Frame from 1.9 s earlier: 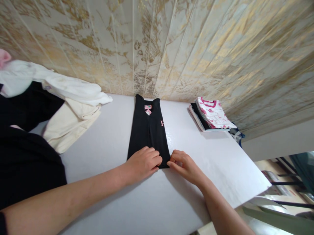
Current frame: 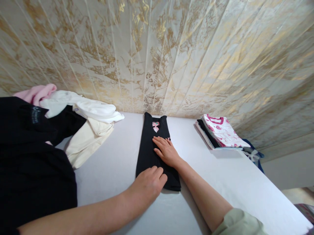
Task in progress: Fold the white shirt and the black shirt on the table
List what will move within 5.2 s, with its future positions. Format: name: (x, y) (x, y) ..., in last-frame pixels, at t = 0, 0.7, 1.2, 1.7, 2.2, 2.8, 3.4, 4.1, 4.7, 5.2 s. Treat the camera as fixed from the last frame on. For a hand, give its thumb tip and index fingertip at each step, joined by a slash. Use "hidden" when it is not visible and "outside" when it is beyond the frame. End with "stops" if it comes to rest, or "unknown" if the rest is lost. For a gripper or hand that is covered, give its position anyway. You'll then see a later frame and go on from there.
black shirt with pink lettering: (156, 152) (153, 157) (153, 157) (156, 159) (156, 156) (156, 155) (157, 156) (158, 148) (155, 138) (155, 137)
left hand: (157, 180)/(159, 184) (152, 156)/(153, 155) (150, 156)/(150, 156) (155, 158)/(156, 155) (151, 139)/(153, 146) (153, 150)/(152, 147) (154, 152)/(150, 151) (147, 134)/(160, 147) (150, 144)/(150, 141) (145, 143)/(142, 133)
right hand: (155, 149)/(151, 140) (167, 147)/(162, 159) (160, 155)/(158, 154) (158, 159)/(154, 157) (160, 154)/(159, 155) (162, 152)/(160, 152) (158, 155)/(155, 151) (161, 134)/(161, 135) (154, 122)/(154, 122) (154, 122)/(153, 122)

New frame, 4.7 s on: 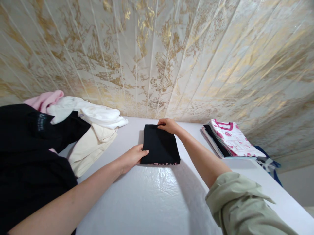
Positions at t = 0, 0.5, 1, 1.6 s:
left hand: (154, 152)/(154, 149) (150, 151)/(147, 139) (147, 150)/(149, 141) (142, 150)/(146, 143)

